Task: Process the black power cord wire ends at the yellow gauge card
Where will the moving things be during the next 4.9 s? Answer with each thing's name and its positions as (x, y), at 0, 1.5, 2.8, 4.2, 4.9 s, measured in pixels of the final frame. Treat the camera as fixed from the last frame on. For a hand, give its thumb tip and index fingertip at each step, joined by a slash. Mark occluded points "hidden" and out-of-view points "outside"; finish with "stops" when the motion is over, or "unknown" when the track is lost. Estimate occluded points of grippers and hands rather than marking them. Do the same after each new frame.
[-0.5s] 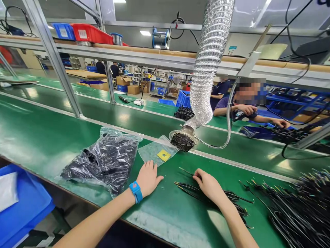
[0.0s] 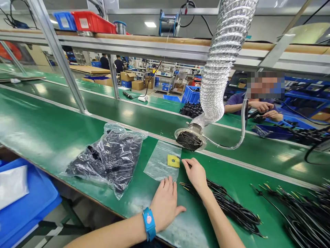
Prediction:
bundled black power cord: (219, 194) (217, 191) (213, 189) (215, 188) (212, 184)
small black plastic cord clip: hidden hidden hidden (172, 157) (176, 164)
left hand: (186, 208)/(175, 182) (118, 138)/(121, 134) (158, 143)/(158, 147) (174, 161)/(175, 155) (179, 167)/(177, 164)
right hand: (183, 159)/(181, 161) (184, 162)/(182, 165) (186, 163)/(183, 166) (183, 164)/(179, 163) (181, 165)/(177, 166)

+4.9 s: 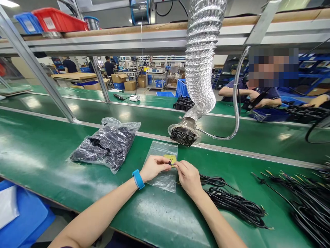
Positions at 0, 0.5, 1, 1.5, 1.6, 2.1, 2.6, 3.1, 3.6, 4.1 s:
bundled black power cord: (210, 181) (206, 179) (201, 175) (202, 174) (203, 173) (280, 193) (312, 223) hidden hidden hidden
bundled black power cord: hidden hidden hidden hidden hidden hidden hidden hidden (234, 203) (222, 195)
left hand: (173, 166)/(172, 163) (172, 165)/(172, 162) (172, 167)/(173, 165) (172, 167)/(172, 167) (172, 167)/(173, 167) (166, 160)/(167, 161) (154, 157)/(154, 157) (107, 149)/(107, 153) (122, 151)/(123, 153) (159, 146)/(158, 143)
right hand: (176, 165)/(172, 166) (172, 163)/(170, 168) (172, 163)/(175, 175) (173, 165)/(173, 175) (173, 165)/(173, 174) (299, 143)/(279, 145) (262, 183)/(259, 188) (195, 184)/(197, 181) (195, 166)/(190, 163) (179, 164)/(176, 164)

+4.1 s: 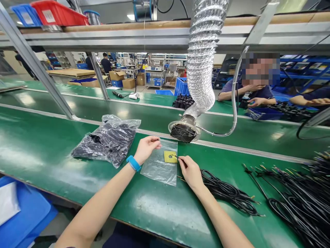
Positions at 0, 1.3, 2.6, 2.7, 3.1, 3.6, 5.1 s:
bundled black power cord: (221, 187) (219, 183) (220, 184) (220, 184) (220, 184) (217, 183) (215, 182)
small black plastic cord clip: (159, 140) (170, 154) (173, 160) (174, 162) (176, 163) stops
left hand: (161, 141)/(159, 139) (171, 153)/(172, 152) (174, 162)/(173, 158) (175, 163)/(174, 161) (177, 165)/(177, 163) (174, 165)/(175, 164) (177, 167)/(176, 165)
right hand: (180, 159)/(176, 160) (179, 160)/(175, 160) (179, 162)/(174, 163) (179, 162)/(175, 165) (181, 161)/(178, 168) (177, 165)/(176, 174) (177, 165)/(172, 170)

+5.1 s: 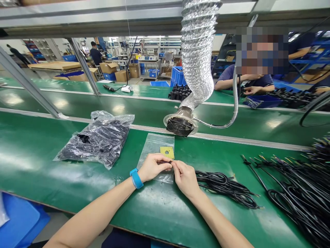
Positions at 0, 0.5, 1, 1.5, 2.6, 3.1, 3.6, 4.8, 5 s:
bundled black power cord: (214, 179) (214, 179) (216, 179) (222, 182) hidden hidden hidden hidden hidden
left hand: (174, 165)/(173, 163) (173, 165)/(172, 162) (172, 164)/(173, 161) (171, 162)/(171, 160) (113, 140)/(115, 142) (97, 145)/(94, 147) (97, 148)/(97, 147) (173, 146)/(171, 142) (169, 145)/(170, 143)
right hand: (173, 163)/(169, 167) (173, 161)/(169, 166) (173, 161)/(170, 166) (173, 167)/(176, 162) (195, 177)/(195, 179) (176, 154)/(175, 155) (175, 158)/(172, 159) (178, 153)/(174, 157) (179, 153)/(175, 156)

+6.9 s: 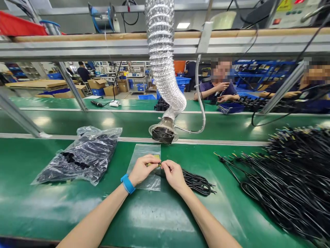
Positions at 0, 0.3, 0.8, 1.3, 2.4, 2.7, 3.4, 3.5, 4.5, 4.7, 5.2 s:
bundled black power cord: (194, 180) (192, 182) (192, 180) (194, 184) (267, 194) (252, 188) hidden hidden hidden hidden hidden
bundled black power cord: hidden hidden hidden hidden (190, 184) (190, 184) (188, 186) (193, 185) (198, 180) (198, 179) (231, 174)
small black plastic cord clip: (159, 164) (159, 163) (158, 162) (165, 158) hidden hidden hidden hidden hidden hidden hidden
left hand: (159, 164)/(161, 163) (160, 163)/(161, 161) (158, 165)/(159, 163) (162, 166)/(158, 155) (167, 178)/(166, 181) (167, 175)/(165, 179) (146, 153)/(148, 157) (126, 150)/(129, 153) (82, 166)/(86, 167) (80, 169)/(87, 169) (80, 170)/(83, 167)
right hand: (162, 163)/(161, 171) (161, 161)/(159, 169) (161, 162)/(158, 169) (166, 157)/(163, 159) (262, 156)/(262, 160) (228, 157)/(228, 153) (153, 180)/(155, 184) (159, 172)/(156, 174) (165, 164)/(162, 163) (168, 162)/(164, 161) (266, 158)/(257, 158)

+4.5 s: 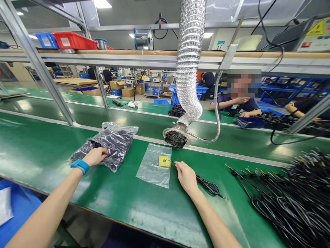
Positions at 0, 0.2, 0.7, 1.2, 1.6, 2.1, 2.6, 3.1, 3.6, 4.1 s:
bundled black power cord: (207, 185) (207, 185) (242, 183) (227, 196) (218, 196) (219, 197) (219, 198) (220, 196) (217, 192) (217, 191)
small black plastic cord clip: hidden hidden hidden hidden (162, 161) (178, 162) (177, 165) (181, 170) stops
left hand: (105, 154)/(108, 155) (104, 155)/(108, 157) (104, 156)/(106, 155) (102, 153)/(102, 151) (162, 160)/(162, 158) (179, 162)/(181, 160) (179, 164)/(179, 162) (183, 171)/(180, 169) (183, 174)/(183, 173) (183, 173)/(181, 170)
right hand: (177, 165)/(173, 163) (179, 163)/(175, 162) (281, 172)/(272, 171) (202, 164)/(196, 164) (188, 169)/(184, 169) (187, 170)/(184, 170) (185, 171)/(181, 170) (186, 171)/(182, 174) (185, 171)/(180, 177) (185, 172)/(181, 174)

